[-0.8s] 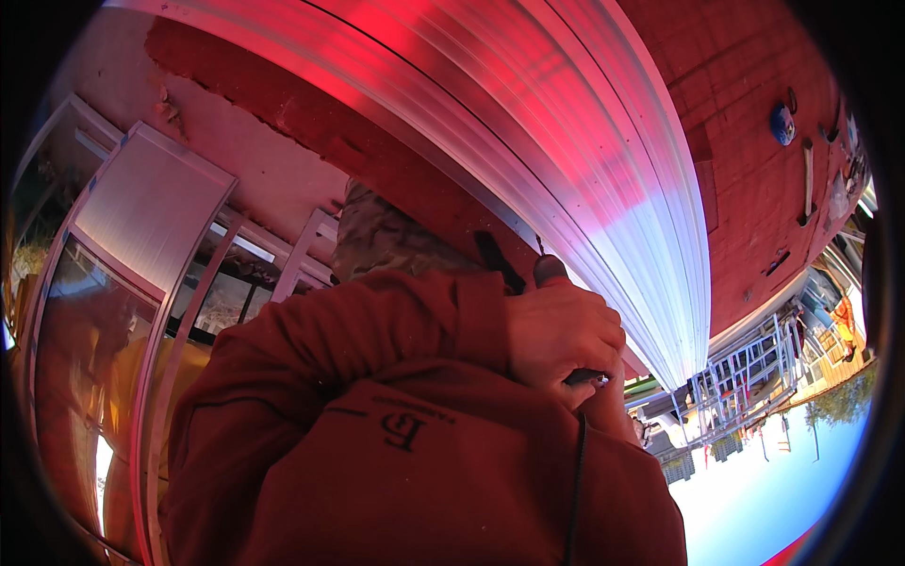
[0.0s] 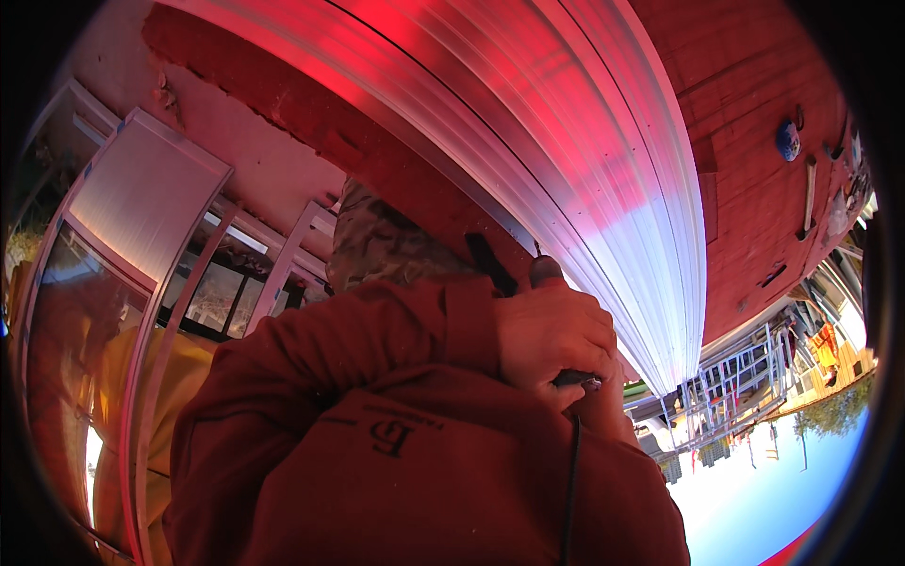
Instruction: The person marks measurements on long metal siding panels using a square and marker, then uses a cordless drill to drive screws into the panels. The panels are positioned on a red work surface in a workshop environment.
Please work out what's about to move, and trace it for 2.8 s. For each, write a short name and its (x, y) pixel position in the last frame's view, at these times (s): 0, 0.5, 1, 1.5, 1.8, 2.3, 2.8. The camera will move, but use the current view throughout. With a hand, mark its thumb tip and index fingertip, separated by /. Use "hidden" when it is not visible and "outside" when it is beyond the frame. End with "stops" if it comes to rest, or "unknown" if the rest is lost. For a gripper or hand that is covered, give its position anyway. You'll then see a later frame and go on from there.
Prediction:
electric drill: (552, 290) (552, 306) (562, 311) (559, 295) (560, 294) (560, 294) (559, 286)
long ribbed metal panel: (471, 173) (487, 188) (506, 196) (491, 184) stops
left hand: (568, 378)/(597, 367) (577, 400)/(602, 399) (568, 416)/(593, 419) (576, 398)/(596, 401) (582, 396)/(600, 399) (582, 404)/(614, 397) (574, 410)/(607, 398)
right hand: (548, 375)/(563, 353) (547, 387)/(563, 359) (532, 387)/(552, 364) (534, 376)/(552, 353) (535, 375)/(553, 353) (543, 388)/(557, 366) (541, 391)/(561, 365)

